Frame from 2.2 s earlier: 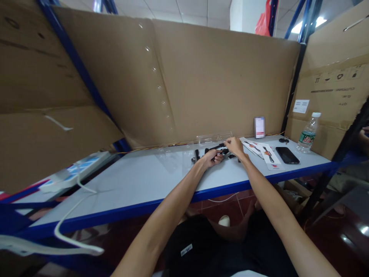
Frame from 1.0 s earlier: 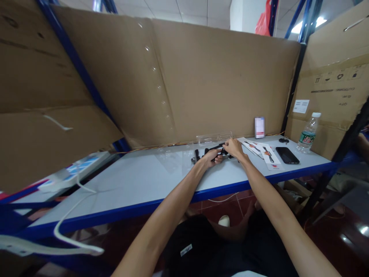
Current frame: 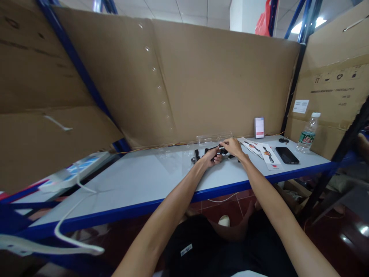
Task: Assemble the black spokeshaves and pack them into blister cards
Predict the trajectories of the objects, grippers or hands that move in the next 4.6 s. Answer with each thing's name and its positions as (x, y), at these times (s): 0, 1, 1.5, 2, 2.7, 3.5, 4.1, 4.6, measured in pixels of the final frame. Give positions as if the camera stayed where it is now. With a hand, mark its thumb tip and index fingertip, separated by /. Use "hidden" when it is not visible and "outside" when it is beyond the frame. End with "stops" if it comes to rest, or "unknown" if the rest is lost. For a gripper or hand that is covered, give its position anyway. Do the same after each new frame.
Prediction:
black smartwatch with strap: (222, 151) (222, 151) (222, 150) (223, 151) (219, 142) stops
right hand: (221, 143)/(221, 146) (221, 143)/(223, 148) (221, 142)/(223, 148) (222, 142)/(224, 147) (228, 132)/(227, 139) (223, 138)/(225, 144) (223, 136)/(223, 143) (224, 137)/(223, 136)

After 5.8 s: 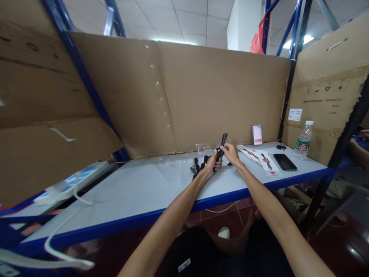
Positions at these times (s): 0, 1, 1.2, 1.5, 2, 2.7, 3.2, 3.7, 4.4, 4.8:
black smartwatch with strap: (220, 152) (218, 153) (218, 153) (218, 154) (192, 150) (188, 162) (188, 164) stops
black smartwatch with strap: hidden hidden hidden hidden (222, 153) (222, 153) (222, 153) (222, 153) (225, 158) (212, 152)
left hand: (216, 149)/(220, 160) (213, 147)/(218, 158) (213, 147)/(219, 158) (213, 147)/(218, 158) (198, 150)/(196, 155) (190, 165)/(188, 167) (188, 162)/(185, 166) (218, 158)/(219, 157) (221, 161)/(221, 160) (214, 150)/(215, 153)
right hand: (219, 145)/(223, 151) (217, 149)/(218, 149) (217, 149)/(220, 149) (217, 148)/(219, 149) (227, 143)/(226, 146) (231, 143)/(230, 146) (235, 151)/(234, 153) (236, 162)/(237, 164) (242, 172)/(239, 172) (242, 173)/(239, 169)

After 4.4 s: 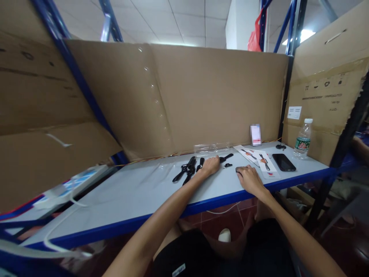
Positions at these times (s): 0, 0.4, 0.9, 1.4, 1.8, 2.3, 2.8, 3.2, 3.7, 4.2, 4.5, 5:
black smartwatch with strap: (222, 159) (207, 153) (202, 155) (208, 154) (209, 153) (208, 153) (207, 153) (211, 155) (210, 155) (210, 155) (212, 154) (215, 158)
small black piece: (228, 165) (228, 165) (228, 165) (228, 165) (228, 165) (228, 165) (228, 165) (226, 163) (231, 166) (232, 165) (233, 157) (228, 156)
left hand: (219, 162)/(219, 161) (210, 151)/(212, 154) (205, 149)/(210, 154) (211, 149)/(212, 156) (211, 150)/(212, 157) (210, 150)/(209, 157) (209, 149)/(209, 156) (213, 151)/(213, 159) (209, 154)/(216, 157) (211, 156)/(215, 158) (213, 155)/(216, 159) (216, 157)/(217, 161)

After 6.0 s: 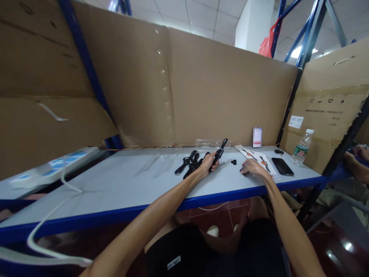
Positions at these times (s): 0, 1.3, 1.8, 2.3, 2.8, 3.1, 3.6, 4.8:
square glossy watch screen cover: (244, 172) (224, 158) (226, 155) (221, 153) (221, 153) (220, 152) (218, 152) (213, 154)
right hand: (241, 172)/(241, 168) (222, 152)/(225, 153) (222, 152)/(224, 151) (222, 153)/(222, 152) (222, 153)/(222, 152) (229, 148)/(227, 148) (238, 150)/(236, 150) (230, 166)/(234, 164)

